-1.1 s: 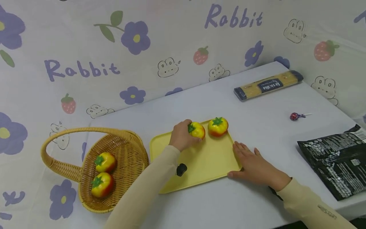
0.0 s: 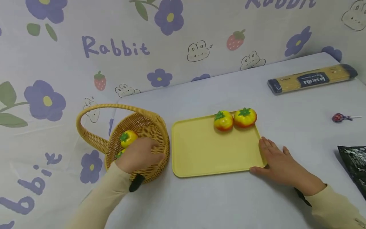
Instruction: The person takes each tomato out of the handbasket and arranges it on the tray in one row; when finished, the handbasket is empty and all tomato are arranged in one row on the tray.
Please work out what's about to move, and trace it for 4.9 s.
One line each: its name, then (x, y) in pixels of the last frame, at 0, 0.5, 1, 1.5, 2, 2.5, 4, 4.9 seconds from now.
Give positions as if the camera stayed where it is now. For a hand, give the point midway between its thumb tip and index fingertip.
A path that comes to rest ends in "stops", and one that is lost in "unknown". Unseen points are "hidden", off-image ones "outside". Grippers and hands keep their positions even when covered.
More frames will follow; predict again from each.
yellow-red tomato: (129, 139) (132, 139) (137, 144) (197, 135) (206, 123) stops
yellow-red tomato: (121, 155) (121, 155) (121, 155) (121, 155) (121, 155) (121, 155) (151, 141) (188, 132)
left hand: (166, 145) (140, 134) (146, 139) (201, 133) (210, 120) (205, 129) (160, 139) (193, 127)

